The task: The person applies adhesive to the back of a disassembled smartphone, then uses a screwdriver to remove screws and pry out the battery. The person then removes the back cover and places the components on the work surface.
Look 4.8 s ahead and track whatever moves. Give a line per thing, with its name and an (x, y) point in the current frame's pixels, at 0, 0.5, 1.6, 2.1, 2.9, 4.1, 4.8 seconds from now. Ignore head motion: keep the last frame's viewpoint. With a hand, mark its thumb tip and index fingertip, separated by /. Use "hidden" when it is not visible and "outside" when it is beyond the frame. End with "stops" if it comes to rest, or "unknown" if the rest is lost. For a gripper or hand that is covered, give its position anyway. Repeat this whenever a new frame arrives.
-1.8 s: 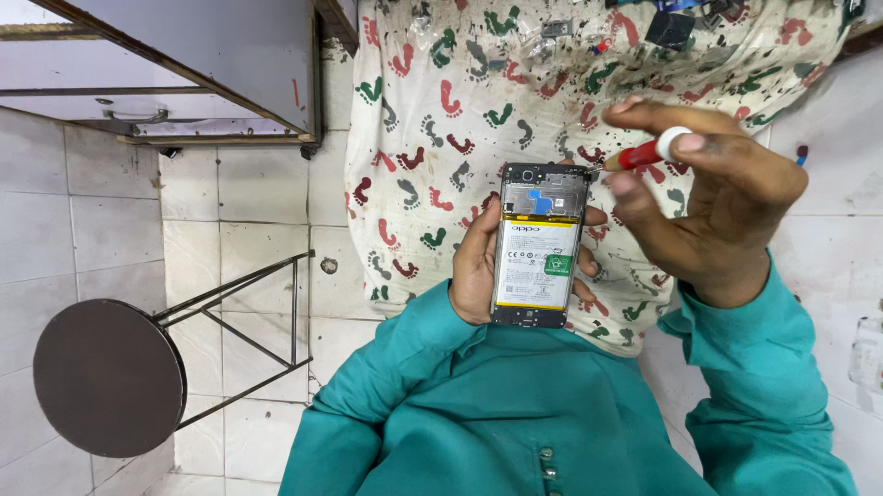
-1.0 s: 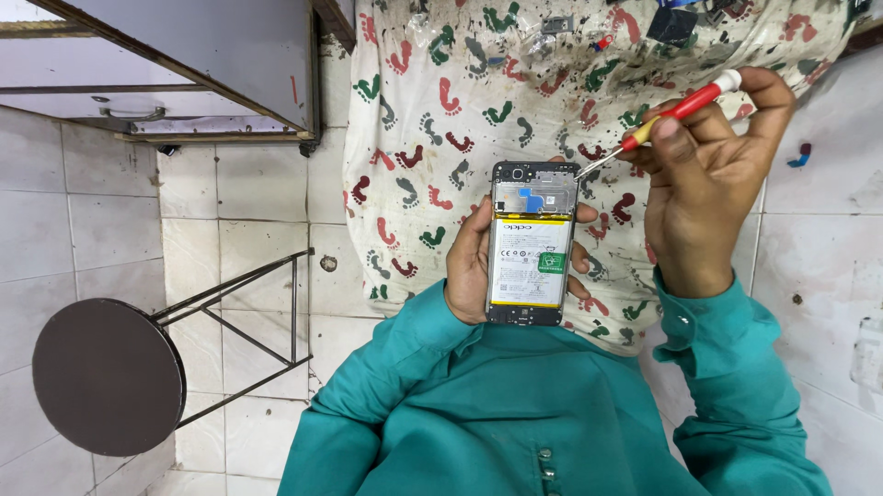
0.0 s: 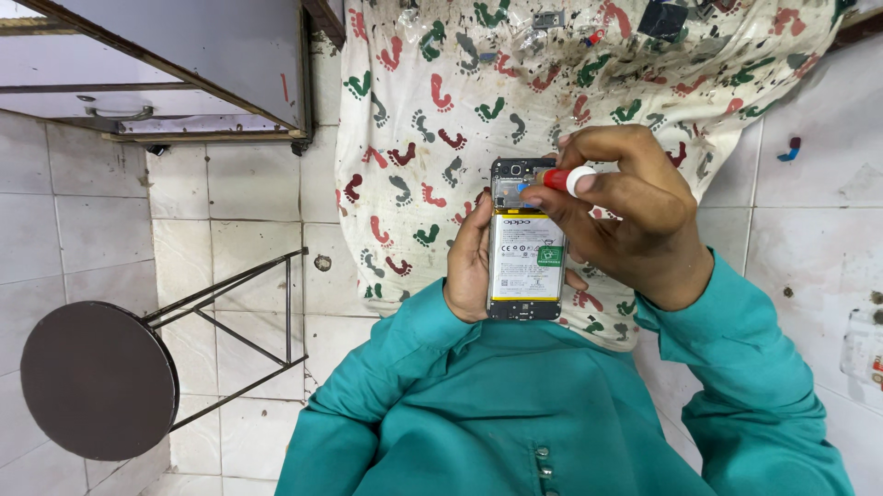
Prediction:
opened Oppo smartphone: (527, 240) (529, 238) (526, 240) (528, 246) (536, 248) (538, 256) (539, 258)
red and yellow screwdriver: (559, 179) (560, 170) (556, 171) (565, 164) (621, 103) (539, 188) (550, 192)
left hand: (481, 193)/(557, 202) (483, 190)/(569, 198) (480, 190)/(556, 202) (485, 200)/(560, 208) (496, 200)/(576, 201) (502, 202)/(568, 226) (504, 204)/(578, 230)
right hand: (535, 196)/(586, 171) (555, 189)/(590, 155) (559, 184)/(583, 161) (546, 196)/(580, 145) (619, 108)/(681, 53) (556, 199)/(563, 183) (553, 218)/(580, 195)

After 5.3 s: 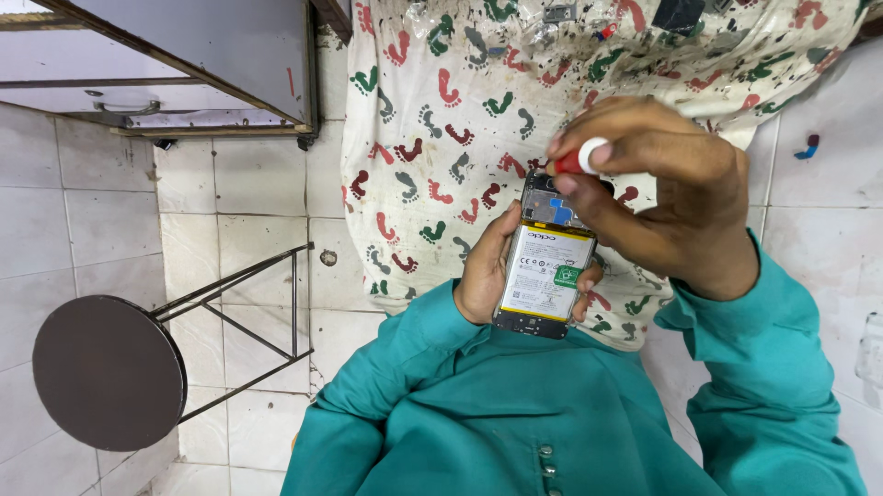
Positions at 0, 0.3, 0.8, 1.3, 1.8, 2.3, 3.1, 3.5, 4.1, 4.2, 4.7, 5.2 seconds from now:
opened Oppo smartphone: (549, 254) (549, 254) (550, 256) (551, 256) (548, 254) (547, 250) (522, 239) stops
red and yellow screwdriver: (571, 163) (562, 171) (578, 163) (588, 148) (611, 126) (608, 97) hidden hidden hidden hidden (550, 267) (550, 267)
metal motherboard cover plate with blue sticker: (555, 208) (555, 208) (555, 208) (555, 208) (555, 208) (555, 208) (555, 208) (502, 197) (513, 189) (520, 175) (585, 194) hidden
left hand: (512, 197)/(586, 227) (509, 199)/(584, 228) (510, 201)/(586, 229) (511, 203)/(588, 236) (506, 200)/(590, 212) (506, 198)/(588, 205) (474, 190)/(556, 196) (477, 195)/(551, 203) (482, 196)/(551, 221) (486, 196)/(538, 211) (481, 192)/(560, 192) (483, 198)/(556, 210)
right hand: (554, 181)/(591, 148) (563, 199)/(597, 164) (557, 185)/(609, 147) (560, 185)/(625, 132) (598, 153)/(687, 87) (607, 98)/(668, 40) (546, 242)/(535, 221) (551, 229)/(535, 174) (551, 215)/(526, 176) (558, 201)/(534, 168) (604, 188)/(591, 165) (558, 218)/(589, 203)

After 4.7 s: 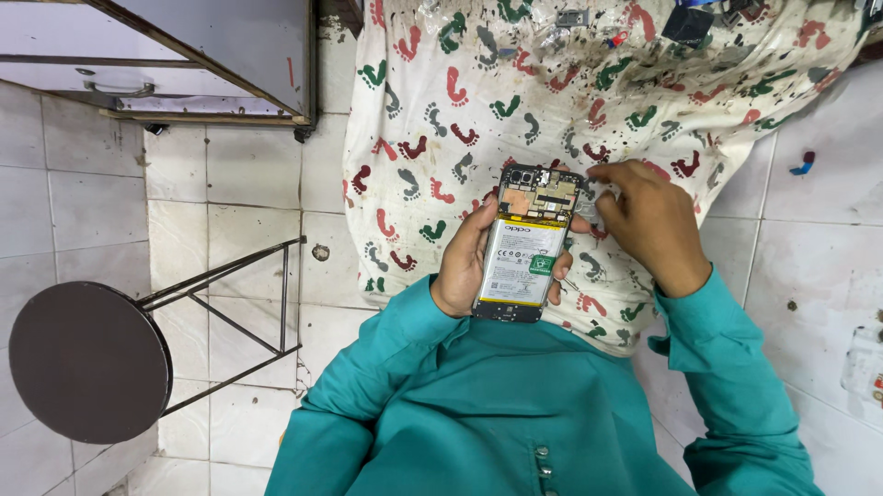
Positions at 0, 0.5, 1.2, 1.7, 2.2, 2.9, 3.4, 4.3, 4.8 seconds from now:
opened Oppo smartphone: (526, 244) (527, 241) (530, 240) (530, 239) (531, 237) (532, 237) (529, 196) (501, 198) (506, 196)
left hand: (489, 196)/(567, 198) (489, 201)/(561, 216) (493, 206)/(558, 229) (495, 204)/(556, 227) (494, 202)/(558, 216) (499, 197)/(560, 214) (393, 174)/(525, 145) (436, 175)/(519, 140) (441, 193)/(518, 145)
right hand: (607, 195)/(596, 172) (565, 224)/(596, 210) (559, 234)/(581, 219) (559, 231)/(574, 200) (558, 220)/(564, 207) (570, 230)/(566, 206) (606, 173)/(668, 122) (500, 236)/(513, 229) (496, 243)/(533, 206)

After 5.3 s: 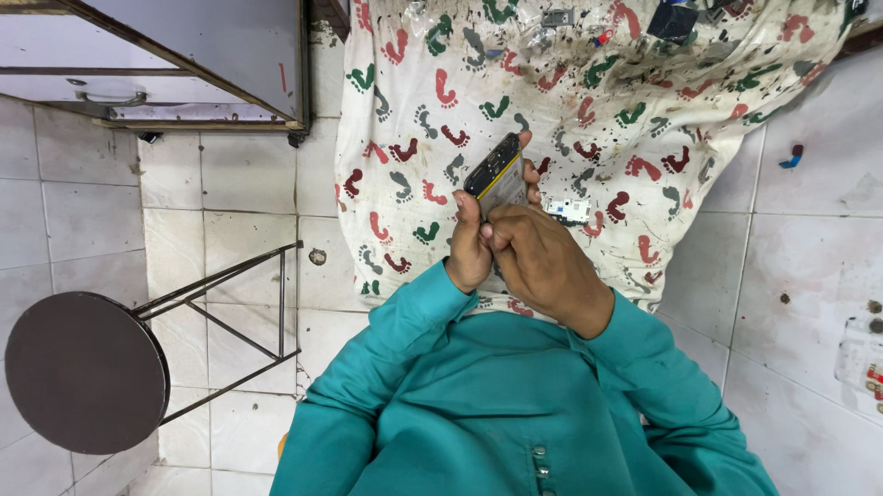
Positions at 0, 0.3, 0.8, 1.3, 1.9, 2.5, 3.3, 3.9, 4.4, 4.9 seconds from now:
opened Oppo smartphone: (502, 193) (499, 192) (509, 202) (524, 225) (519, 209) (547, 245) (541, 281) (501, 223) (527, 193) (507, 240)
left hand: (448, 193)/(521, 143) (448, 188)/(520, 138) (466, 187)/(537, 176) (480, 200)/(557, 203) (485, 208)/(549, 167) (540, 262)/(568, 215) (545, 278)/(586, 247) (468, 180)/(525, 157) (408, 176)/(529, 174) (464, 191)/(551, 219)
right hand: (493, 238)/(501, 235) (483, 239)/(505, 232) (486, 243)/(505, 238) (489, 259)/(514, 271) (498, 277)/(533, 235) (513, 299)/(517, 299) (511, 318)/(528, 323) (515, 254)/(528, 230) (585, 165)/(614, 121) (680, 53)/(682, 38)

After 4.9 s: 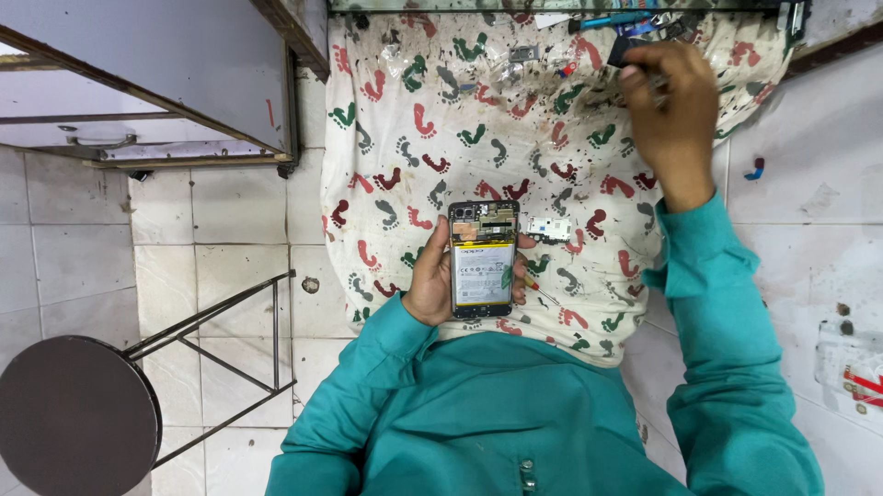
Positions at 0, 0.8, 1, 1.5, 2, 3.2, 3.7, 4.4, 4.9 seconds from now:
opened Oppo smartphone: (483, 259) (477, 250) (478, 249) (479, 249) (459, 237) (453, 234) (438, 229) (439, 240) (440, 247)
thin metal pry tool: hidden hidden (759, 39) (725, 40) (725, 40) (689, 87) (600, 274) (562, 297) (553, 302)
left hand: (438, 215)/(524, 237) (433, 210)/(519, 227) (435, 208)/(520, 224) (437, 209)/(519, 224) (413, 199)/(500, 207) (402, 196)/(496, 202) (366, 207)/(475, 190) (356, 243)/(475, 205) (358, 256)/(477, 210)
right hand: (632, 76)/(631, 63) (769, 75)/(768, 45) (752, 83)/(758, 60) (785, 65)/(781, 36) (772, 70)/(782, 27) (693, 98)/(704, 96) (571, 270)/(597, 260) (541, 293)/(570, 289) (532, 301)/(561, 295)

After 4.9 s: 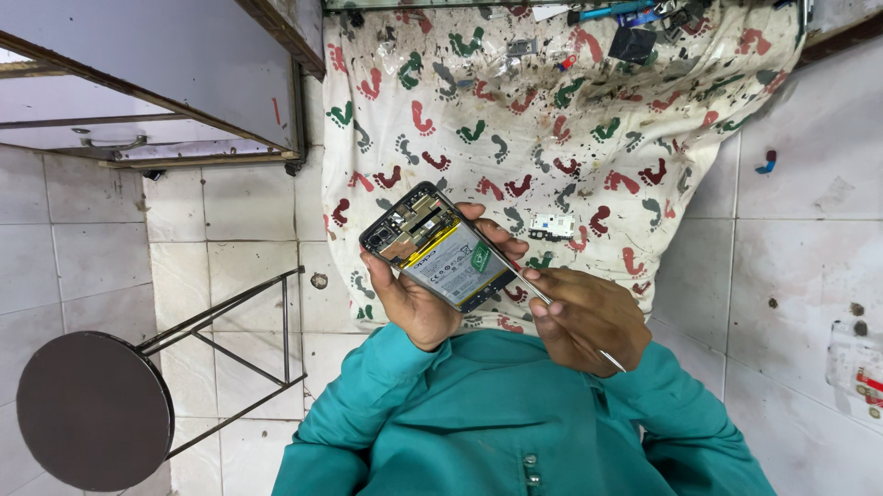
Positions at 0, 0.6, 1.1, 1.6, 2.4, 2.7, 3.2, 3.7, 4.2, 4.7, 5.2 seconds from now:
opened Oppo smartphone: (439, 248) (462, 267) (465, 274) (451, 255) (439, 269) (429, 259) (430, 265) (430, 264) (430, 266) (430, 275) (437, 280)
thin metal pry tool: (552, 303) (538, 329) (600, 295) (564, 301) (534, 315) (561, 349) (547, 316) (548, 317) (541, 319) (559, 316) (565, 321)
left hand: (357, 258)/(476, 211) (396, 262)/(499, 238) (395, 252)/(496, 243) (374, 243)/(488, 228) (358, 286)/(485, 249) (347, 272)/(469, 236) (353, 284)/(470, 241) (348, 283)/(472, 239) (353, 286)/(466, 245) (355, 293)/(485, 262) (360, 294)/(493, 266)
right hand: (533, 301)/(559, 297) (531, 329)/(550, 338) (568, 299)/(588, 291) (546, 296)/(571, 297) (525, 322)/(551, 334) (534, 341)/(561, 355) (509, 305)/(543, 306) (523, 313)/(547, 313) (510, 311)/(535, 318) (534, 315)/(568, 312) (539, 316)/(563, 317)

